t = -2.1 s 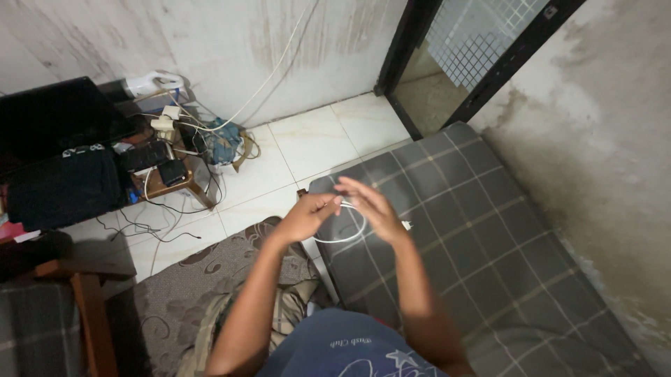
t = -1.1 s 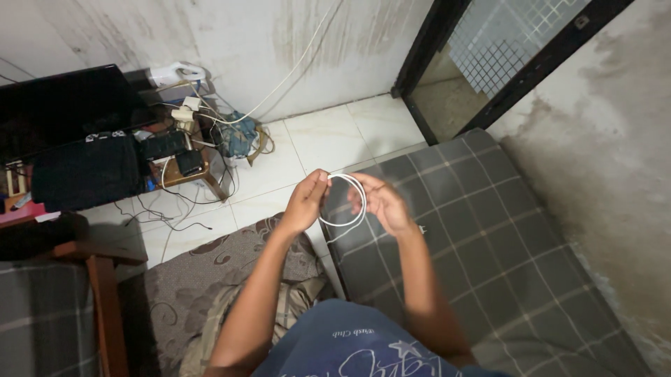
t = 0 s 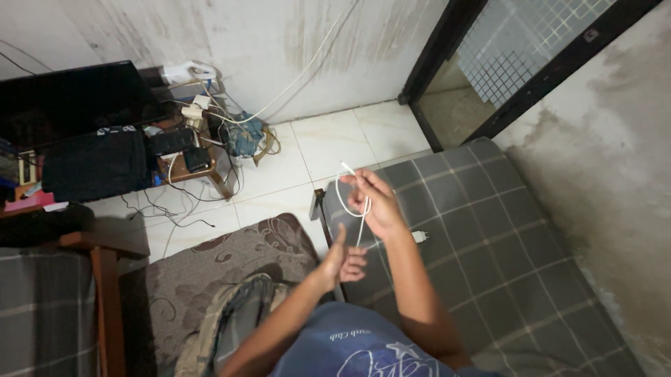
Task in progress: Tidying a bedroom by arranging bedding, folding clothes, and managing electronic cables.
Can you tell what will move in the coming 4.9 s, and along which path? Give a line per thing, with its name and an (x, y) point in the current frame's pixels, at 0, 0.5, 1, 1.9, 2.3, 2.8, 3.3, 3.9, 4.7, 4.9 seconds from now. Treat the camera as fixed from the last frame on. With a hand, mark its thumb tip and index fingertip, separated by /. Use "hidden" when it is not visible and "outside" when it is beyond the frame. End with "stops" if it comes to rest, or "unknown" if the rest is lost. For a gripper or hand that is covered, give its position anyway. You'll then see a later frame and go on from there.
white charging cable: (353, 196) (342, 214) (343, 212) (339, 210) (343, 193) (347, 191) (339, 198) (348, 217) (404, 248) (398, 246)
left hand: (334, 222)/(353, 246) (317, 192)/(319, 177) (322, 190)/(334, 184) (333, 192)/(331, 192) (320, 188)/(314, 185) (314, 188)/(329, 191) (328, 188)/(324, 176) (335, 213)/(340, 197) (396, 242)/(395, 238) (398, 236)/(390, 242)
right hand: (361, 180)/(357, 177) (358, 200)/(350, 198) (357, 203)/(349, 206) (355, 188)/(345, 205) (364, 185)/(358, 193) (372, 183)/(364, 189) (352, 191)/(347, 184) (359, 207)/(349, 198) (414, 236)/(417, 224) (425, 242)/(433, 237)

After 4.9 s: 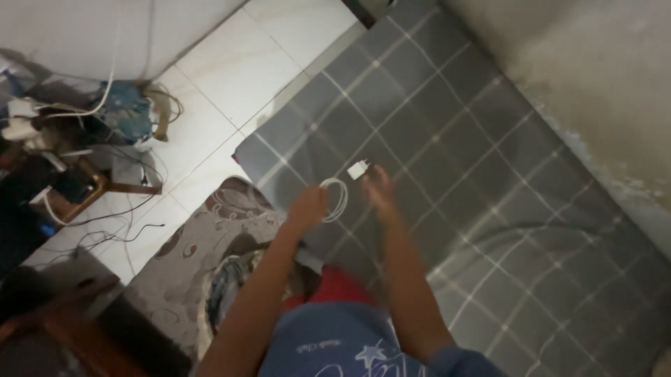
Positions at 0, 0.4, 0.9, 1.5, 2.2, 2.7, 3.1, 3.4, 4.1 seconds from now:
white charging cable: (332, 200) (324, 189) (302, 179) (269, 167) (140, 268) outside outside outside (25, 192)
white charger plug: (358, 170) (357, 172) (360, 169) (287, 135) (121, 240) outside outside outside (9, 171)
left hand: (326, 190)/(323, 197) (308, 177)/(312, 188) (285, 171)/(294, 181) (239, 168)/(256, 172) (91, 266)/(114, 262) outside outside outside (19, 210)/(12, 197)
right hand: (362, 178)/(371, 165) (341, 180)/(349, 167) (350, 172)/(360, 165) (289, 142)/(286, 121) (111, 240)/(108, 239) outside outside outside (0, 178)/(15, 175)

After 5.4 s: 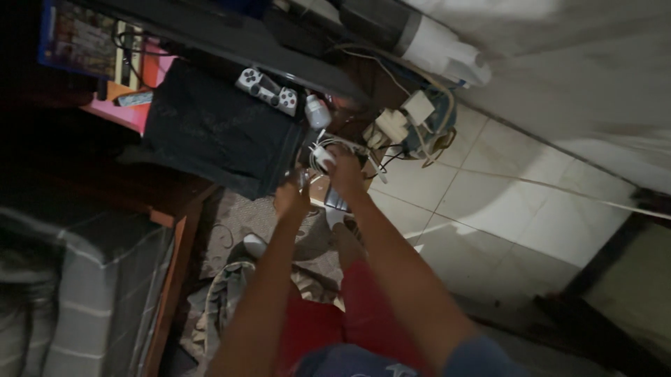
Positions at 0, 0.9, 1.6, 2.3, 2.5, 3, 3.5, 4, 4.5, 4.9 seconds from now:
white charging cable: (327, 153) hidden outside hidden hidden hidden hidden hidden hidden hidden
white charger plug: (322, 156) hidden outside hidden hidden hidden hidden hidden hidden hidden
left hand: (306, 181)/(299, 167) (246, 274)/(232, 250) outside outside outside outside outside outside outside outside
right hand: (324, 161)/(329, 147) (277, 248)/(297, 208) outside outside outside outside outside outside outside outside

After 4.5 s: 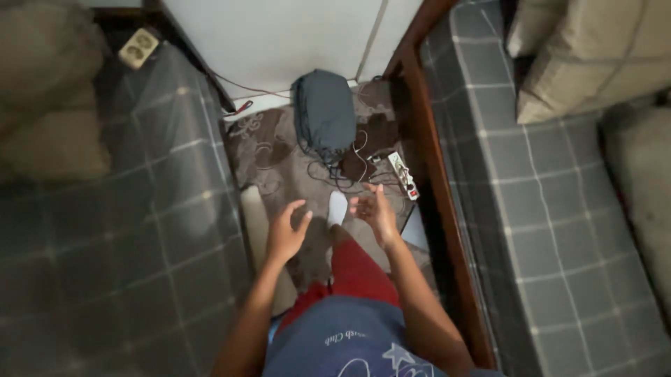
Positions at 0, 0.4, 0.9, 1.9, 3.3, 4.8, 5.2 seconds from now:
blue-gray fabric bag: (324, 113) (324, 113) (324, 120) (338, 81) (527, 196) outside outside
left hand: (309, 212)/(300, 200) (320, 154)/(315, 152) (306, 153)/(304, 152) (342, 95)/(338, 91) (480, 147)/(481, 113) outside outside
right hand: (381, 185)/(363, 184) (362, 136)/(353, 142) (311, 166)/(316, 161) (359, 120)/(355, 118) (635, 262)/(632, 237) outside outside

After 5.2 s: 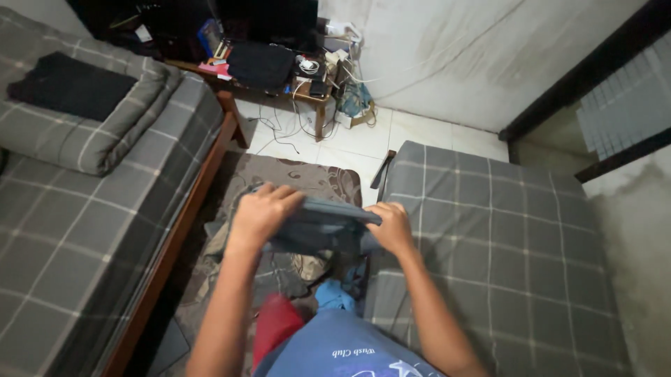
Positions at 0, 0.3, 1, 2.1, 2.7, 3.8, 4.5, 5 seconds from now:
blue-gray fabric bag: (320, 224) (330, 213) (360, 118) (307, 44) (277, 45) (277, 38) (277, 38) hidden
left hand: (289, 207)/(299, 198) (290, 190)/(289, 180) (322, 68)/(319, 50) (285, 4)/(287, 2) (239, 11)/(235, 1) (271, 28)/(258, 20) (394, 27)/(400, 21) (404, 107)/(419, 111)
right hand: (361, 226)/(361, 205) (372, 200)/(370, 194) (371, 92)/(386, 95) (346, 36)/(346, 34) (298, 14)/(301, 10) (301, 26)/(309, 30) (410, 37)/(415, 43) (400, 139)/(406, 141)

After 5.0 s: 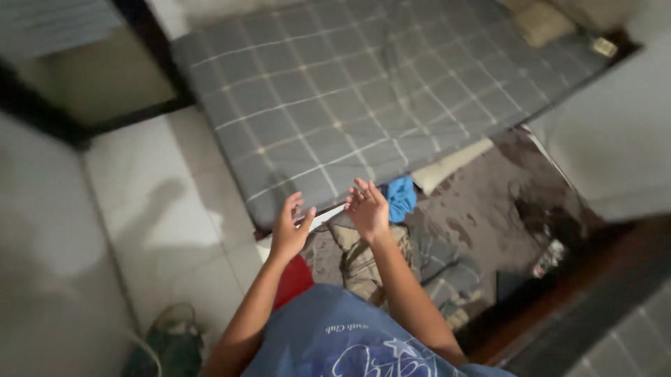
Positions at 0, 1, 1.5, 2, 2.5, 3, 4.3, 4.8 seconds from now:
left hand: (313, 211)/(297, 194) (362, 171)/(363, 161) (343, 191)/(345, 180) (341, 188)/(345, 187) (446, 180)/(448, 172) (527, 142)/(525, 140) (630, 57)/(625, 50) (580, 60)/(567, 58)
right hand: (370, 183)/(356, 181) (434, 180)/(426, 179) (436, 198)/(431, 198) (441, 184)/(435, 180) (493, 177)/(485, 174) (575, 150)/(567, 146) outside/(670, 65) (648, 45)/(636, 50)

